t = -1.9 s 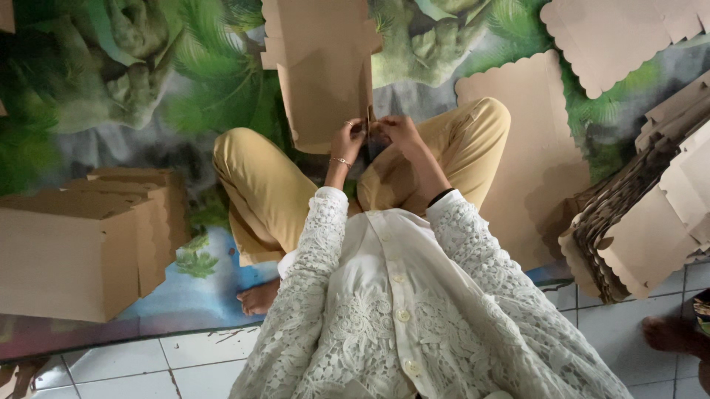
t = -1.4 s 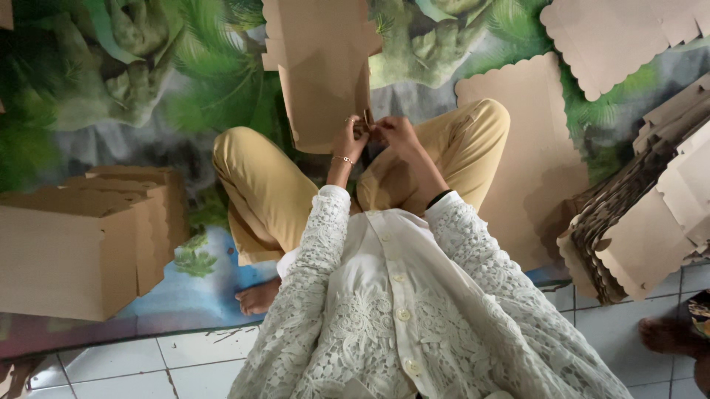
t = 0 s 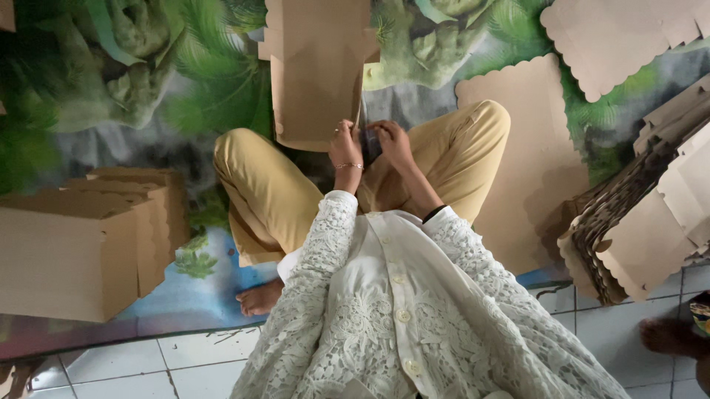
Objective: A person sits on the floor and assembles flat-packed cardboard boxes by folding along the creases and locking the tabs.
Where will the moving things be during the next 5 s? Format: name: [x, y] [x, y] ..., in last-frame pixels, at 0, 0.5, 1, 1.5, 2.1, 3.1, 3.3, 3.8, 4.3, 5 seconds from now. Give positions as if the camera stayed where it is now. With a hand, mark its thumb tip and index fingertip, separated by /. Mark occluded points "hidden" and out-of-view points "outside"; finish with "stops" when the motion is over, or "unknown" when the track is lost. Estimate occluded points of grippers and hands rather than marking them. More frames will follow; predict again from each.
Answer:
brown cardboard box with scalloped lid: [317, 69] [319, 69] [326, 73] [333, 78] [327, 82] [305, 113] stops
left hand: [356, 129]/[351, 127] [346, 132]/[342, 134] [353, 142]/[344, 142] [363, 143]/[360, 136] [356, 123]/[347, 132] [352, 99]/[339, 90] [360, 103]/[334, 88] [355, 101]/[329, 85] [349, 97]/[337, 89] [348, 97]/[340, 95]
right hand: [379, 127]/[370, 123] [383, 124]/[374, 121] [392, 105]/[382, 104] [387, 77]/[392, 80] [365, 100]/[369, 101] [357, 99]/[377, 78] [359, 101]/[365, 78] [365, 101]/[369, 83] [359, 100]/[364, 82] [359, 100]/[360, 82]

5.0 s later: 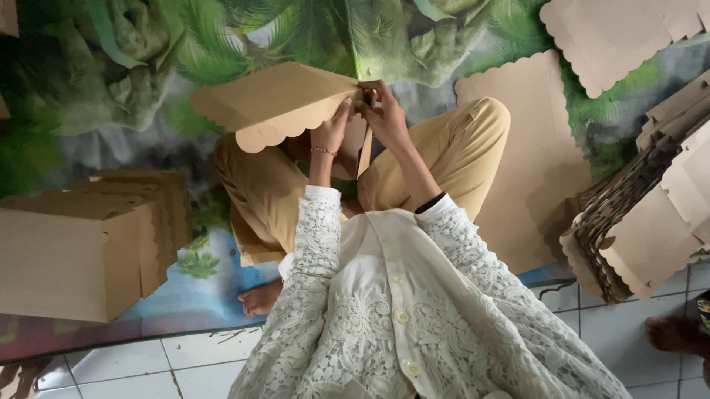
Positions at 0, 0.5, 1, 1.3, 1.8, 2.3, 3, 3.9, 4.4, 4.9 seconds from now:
brown cardboard box with scalloped lid: [305, 109] [306, 110] [312, 108] [312, 107] [313, 110] [314, 111] [315, 111] stops
left hand: [349, 98]/[340, 96] [352, 99]/[342, 94] [358, 101]/[342, 93] [360, 101]/[345, 92] [361, 106]/[350, 101] [360, 108]/[352, 100] [362, 117]/[359, 113] [365, 109]/[359, 109] [364, 113]/[362, 118] [365, 120]/[360, 117]
right hand: [359, 100]/[360, 82] [364, 99]/[365, 85] [377, 100]/[383, 100] [379, 105]/[381, 108] [375, 116]/[374, 128] [373, 116]/[377, 128] [376, 113]/[381, 125] [376, 117]/[378, 121] [372, 118]/[376, 120] [379, 117]/[379, 124]

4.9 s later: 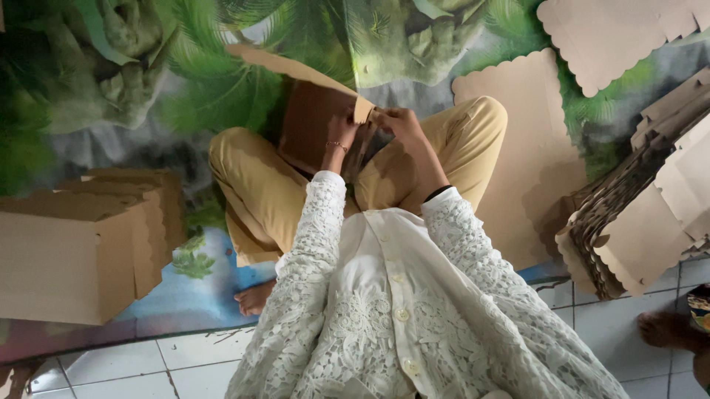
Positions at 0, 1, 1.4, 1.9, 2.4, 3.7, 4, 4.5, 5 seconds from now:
brown cardboard box with scalloped lid: [315, 110] [318, 110] [318, 110] [316, 110] [324, 109] [373, 80] [370, 87] [382, 99] [397, 90]
left hand: [361, 117]/[356, 114] [370, 116]/[358, 106] [385, 125]/[371, 109] [372, 111]/[361, 120] [373, 122]/[369, 118] [325, 83]/[303, 61] [330, 80]/[304, 46] [341, 87]/[330, 62] [346, 102]/[351, 71]
right hand: [375, 114]/[375, 121] [375, 115]/[378, 115] [383, 119]/[377, 113] [394, 110]/[382, 105] [388, 119]/[383, 111] [420, 85]/[415, 77] [415, 91]/[417, 88] [374, 114]/[396, 123] [364, 56]/[359, 67]

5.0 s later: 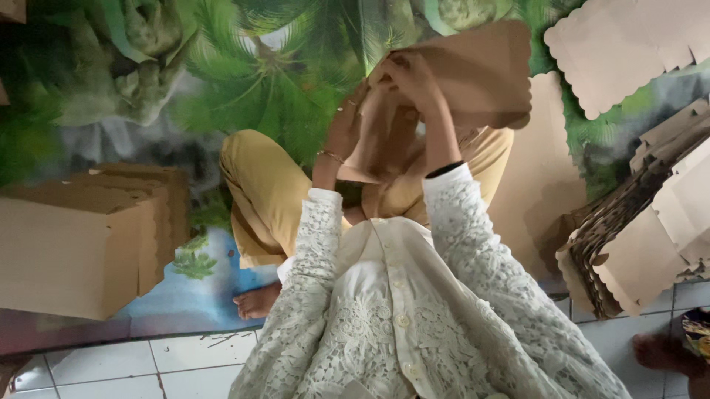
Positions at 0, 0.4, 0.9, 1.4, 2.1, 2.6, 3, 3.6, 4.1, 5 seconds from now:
brown cardboard box with scalloped lid: [410, 102] [408, 103] [402, 117] [407, 114] [382, 101] [366, 98] [361, 102] [364, 103] [366, 103] [366, 112]
left hand: [359, 111]/[366, 81] [357, 100]/[365, 79] [354, 90]/[355, 72] [349, 107]/[352, 82] [382, 145]/[373, 143] [358, 104]/[365, 99] [363, 102]/[355, 97] [361, 105]/[358, 103] [372, 101]/[362, 107] [358, 140]/[356, 133]
right hand: [380, 68]/[375, 78] [384, 64]/[382, 77] [364, 97]/[364, 103] [372, 85]/[369, 86] [373, 101]/[377, 90] [378, 106]/[387, 88] [379, 103]/[391, 89] [382, 97]/[381, 99] [378, 108]/[393, 90] [390, 100]/[388, 93]

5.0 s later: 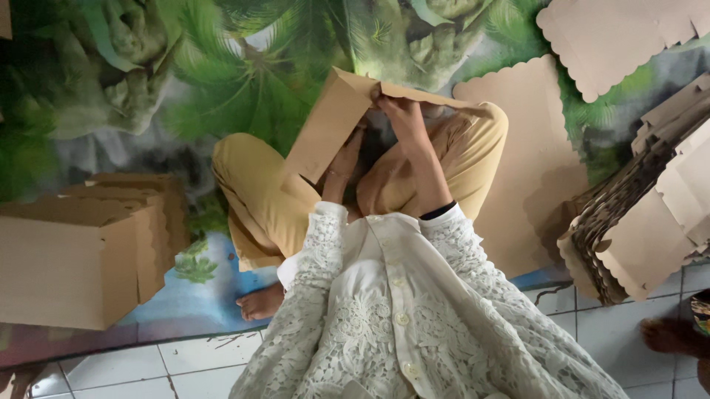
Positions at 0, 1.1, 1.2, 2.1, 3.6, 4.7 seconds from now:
brown cardboard box with scalloped lid: [355, 109] [353, 106] [352, 107] [352, 108] [376, 85] [377, 103]
left hand: [350, 137]/[347, 130] [318, 121]/[310, 102] [340, 121]/[333, 102] [357, 113]/[350, 108] [320, 107]/[319, 98] [319, 111]/[321, 120]
right hand: [377, 96]/[375, 89] [375, 111]/[375, 100] [372, 111]/[372, 96] [365, 108]/[370, 90] [353, 78]/[358, 85] [329, 103]/[335, 108]

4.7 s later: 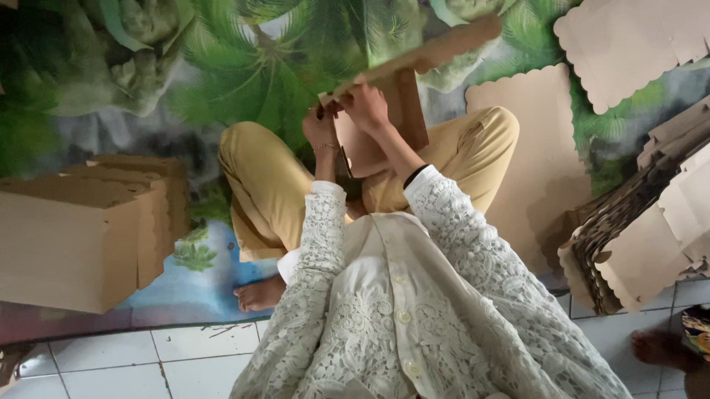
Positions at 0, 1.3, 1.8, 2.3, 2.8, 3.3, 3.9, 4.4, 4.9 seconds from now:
left hand: [331, 105]/[332, 114] [334, 110]/[332, 125] [340, 108]/[337, 125] [337, 113]/[333, 124] [341, 112]/[333, 130] [342, 110]/[332, 126] [342, 110]/[330, 118] [342, 110]/[338, 128] [342, 115]/[343, 128]

